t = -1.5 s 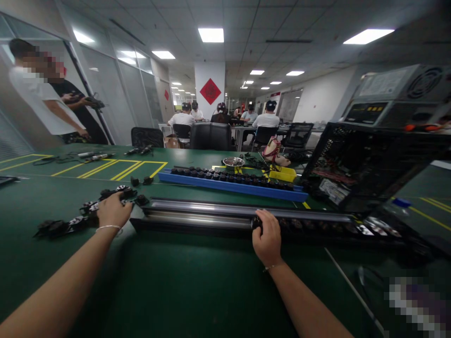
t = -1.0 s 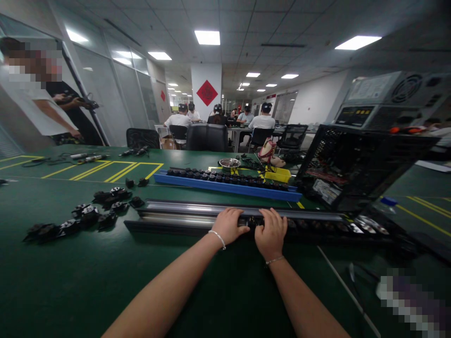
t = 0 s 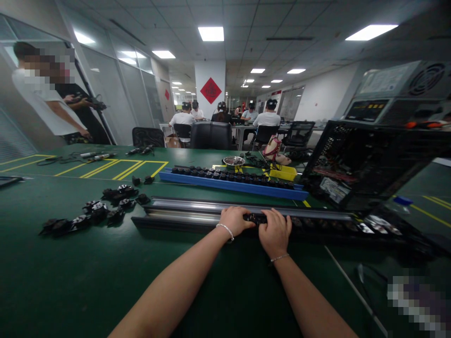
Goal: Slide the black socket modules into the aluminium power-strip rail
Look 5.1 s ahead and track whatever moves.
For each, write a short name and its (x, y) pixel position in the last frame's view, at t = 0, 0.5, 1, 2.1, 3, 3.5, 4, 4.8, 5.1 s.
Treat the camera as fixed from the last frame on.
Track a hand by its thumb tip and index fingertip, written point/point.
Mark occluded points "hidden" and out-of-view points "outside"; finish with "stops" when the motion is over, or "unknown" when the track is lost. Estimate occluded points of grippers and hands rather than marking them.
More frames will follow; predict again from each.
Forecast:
black socket module: (248, 217) (241, 217) (235, 217) (222, 216) (211, 216) (205, 215) (198, 215) (187, 215) (183, 215)
left hand: (255, 225)/(251, 214) (247, 225)/(244, 214) (239, 224)/(237, 213) (223, 223)/(224, 212) (210, 221)/(212, 211) (203, 221)/(206, 211) (195, 220)/(198, 211) (185, 219)/(189, 210) (180, 218)/(185, 210)

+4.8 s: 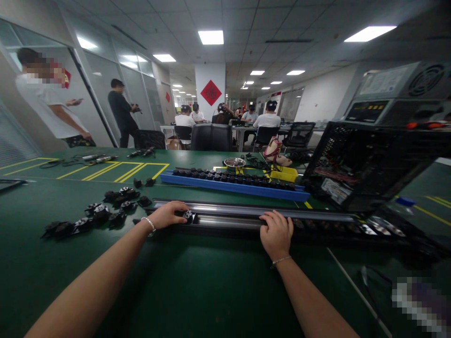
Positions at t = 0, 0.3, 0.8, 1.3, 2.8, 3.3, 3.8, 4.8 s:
black socket module: (189, 217) (185, 217) (177, 215) (168, 215) hidden hidden (117, 214) (114, 218)
left hand: (186, 221)/(190, 212) (182, 220)/(186, 212) (174, 220)/(178, 211) (165, 219)/(170, 209) unknown
right hand: (267, 226)/(260, 219) (268, 226)/(260, 219) (268, 226)/(261, 218) (268, 226)/(261, 218) (268, 226)/(261, 218) (268, 226)/(261, 218) (268, 226)/(261, 218) (297, 224)/(291, 213)

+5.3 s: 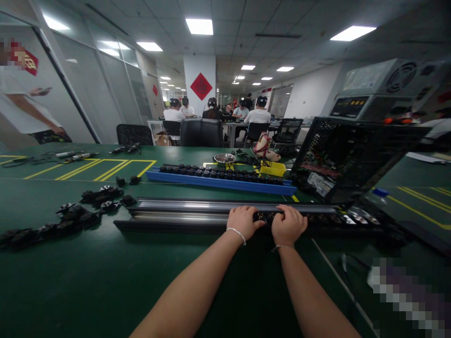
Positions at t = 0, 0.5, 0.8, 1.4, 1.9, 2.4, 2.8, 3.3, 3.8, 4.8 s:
black socket module: (259, 217) (256, 217) (251, 216) (245, 217) (240, 217) (235, 217) (229, 216) (221, 216) (212, 216) (194, 215)
left hand: (264, 223)/(256, 213) (260, 223)/(254, 214) (255, 223)/(250, 213) (249, 222)/(245, 213) (244, 222)/(240, 213) (239, 222)/(236, 213) (232, 222)/(230, 212) (223, 222)/(221, 212) (214, 222)/(214, 212) (194, 220)/(195, 210)

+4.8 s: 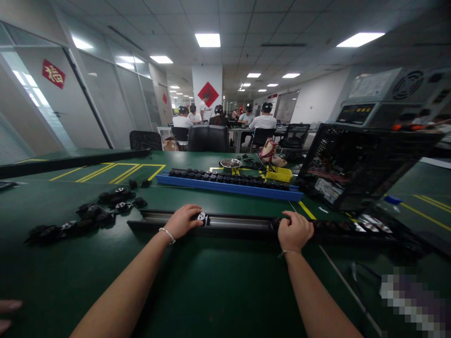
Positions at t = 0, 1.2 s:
black socket module: (202, 218) (182, 217)
left hand: (202, 223)/(203, 213) (181, 221)/(184, 212)

